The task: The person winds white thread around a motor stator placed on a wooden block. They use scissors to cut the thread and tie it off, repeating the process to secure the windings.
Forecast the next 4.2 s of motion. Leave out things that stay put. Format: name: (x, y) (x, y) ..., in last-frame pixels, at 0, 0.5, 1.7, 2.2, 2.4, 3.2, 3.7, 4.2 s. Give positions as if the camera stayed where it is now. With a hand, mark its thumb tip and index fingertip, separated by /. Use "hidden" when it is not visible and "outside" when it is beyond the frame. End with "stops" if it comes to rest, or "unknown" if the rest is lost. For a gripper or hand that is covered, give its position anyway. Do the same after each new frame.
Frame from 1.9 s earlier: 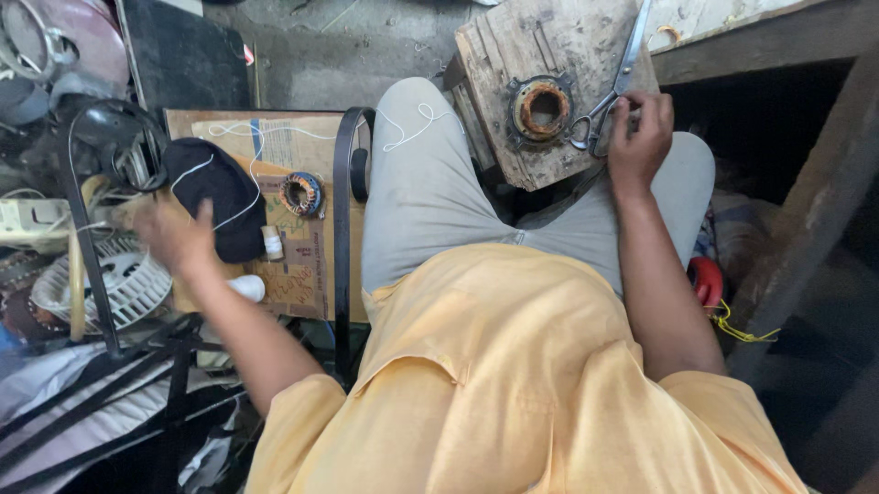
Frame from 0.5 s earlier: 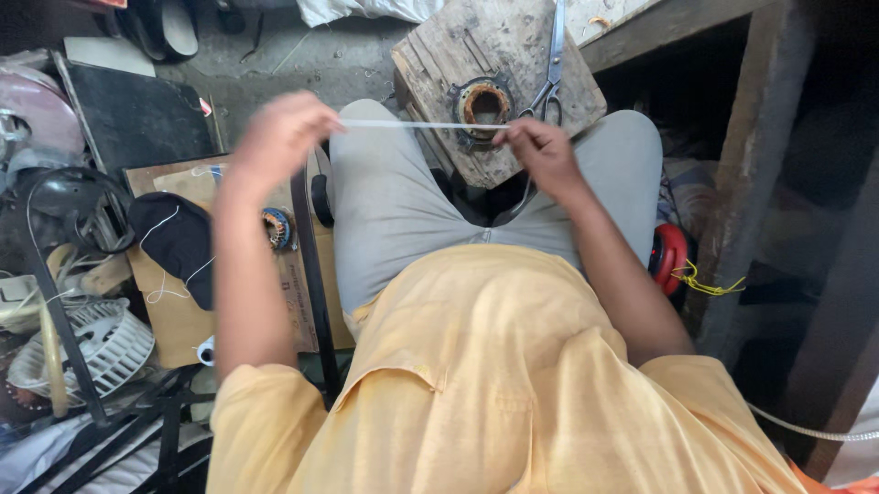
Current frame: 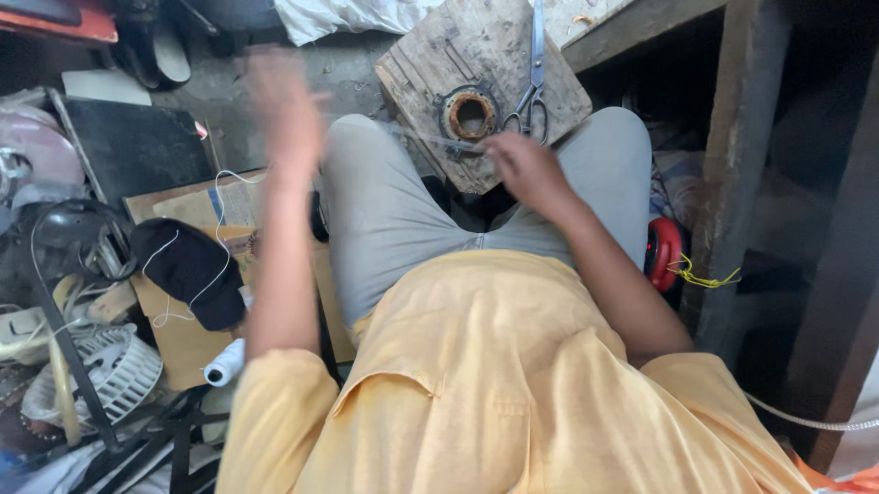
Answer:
length of white thread: (391, 129) (368, 146) (372, 148) (383, 150) stops
left hand: (320, 98)/(306, 51) (457, 170)/(455, 173) (447, 156)/(451, 161) (475, 179)/(476, 171) (475, 179)/(475, 173) (469, 170)/(472, 168) (465, 166)/(474, 159) (469, 163)/(476, 159)
right hand: (489, 149)/(485, 145) (519, 125)/(523, 118) (540, 41)/(545, 36) (496, 153)/(494, 143) (500, 151)/(499, 141) (489, 163)/(494, 152) (483, 166)/(486, 147) (479, 168)/(486, 158)

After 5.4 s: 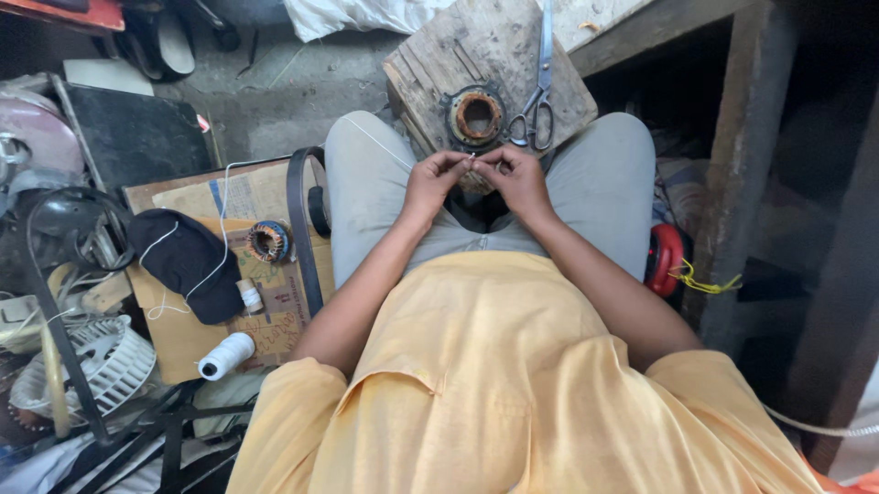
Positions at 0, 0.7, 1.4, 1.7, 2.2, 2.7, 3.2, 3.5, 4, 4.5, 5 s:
length of white thread: (382, 148) (371, 139) (378, 132) (372, 126) (373, 135) (377, 135) (377, 143) (378, 151) stops
right hand: (477, 168)/(480, 165) (621, 243)/(627, 192) (535, 81)/(541, 47) (519, 68)/(524, 35) (532, 86)/(538, 52) (545, 149)/(553, 110) (470, 169)/(474, 122) (476, 161)/(474, 137) (479, 165)/(483, 160) stops

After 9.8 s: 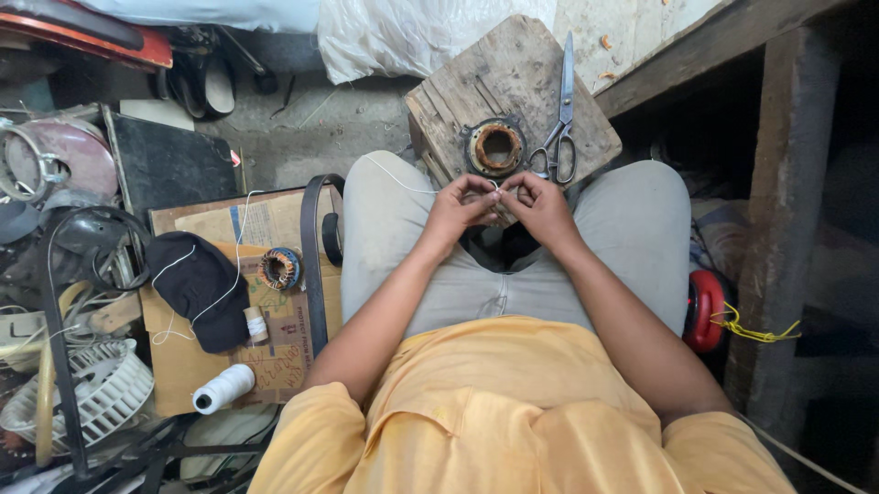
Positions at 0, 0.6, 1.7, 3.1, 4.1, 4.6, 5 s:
right hand: (502, 195)/(505, 191) (503, 197)/(500, 195) (504, 189)/(502, 184) (506, 185)/(503, 186) (515, 188)/(513, 171) (499, 193)/(501, 183) (504, 188)/(501, 184)

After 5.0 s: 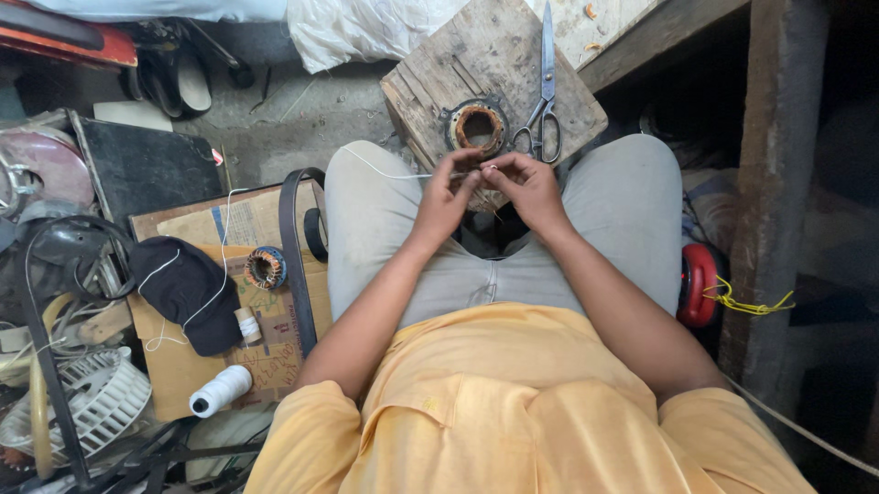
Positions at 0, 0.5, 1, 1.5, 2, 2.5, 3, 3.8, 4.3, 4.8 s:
left hand: (476, 175)/(477, 160) (479, 175)/(476, 175) (493, 195)/(489, 193) (490, 186)/(488, 163) (478, 173)/(475, 168) (490, 190)/(486, 175) (480, 176)/(477, 170) (473, 168)/(475, 165) stops
right hand: (489, 171)/(487, 168) (500, 159)/(492, 160) (531, 142)/(519, 146) (514, 150)/(505, 151) (501, 160)/(491, 161) (503, 163)/(497, 160) (491, 174)/(489, 175) (485, 180)/(482, 178) (489, 176)/(490, 168) (488, 174)/(488, 166)

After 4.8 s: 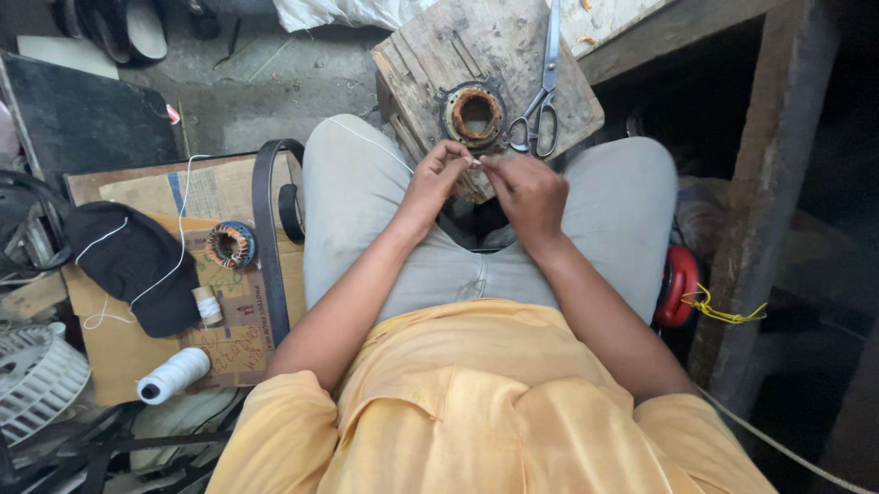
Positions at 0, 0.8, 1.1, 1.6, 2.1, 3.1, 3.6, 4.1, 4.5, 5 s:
left hand: (466, 160)/(466, 159) (477, 172)/(475, 161) (480, 173)/(480, 163) (476, 165)/(472, 158) (478, 171)/(474, 162) (477, 168)/(478, 159) (479, 175)/(470, 167) (469, 167)/(473, 167) (478, 170)/(476, 163) (479, 175)/(479, 169)
right hand: (485, 167)/(486, 159) (486, 171)/(486, 164) (491, 169)/(489, 166) (487, 170)/(487, 167) (489, 167)/(489, 166) (486, 170)/(487, 165) (482, 173)/(483, 167) (487, 171)/(488, 163) (489, 167)/(492, 159) (499, 157)/(506, 154)

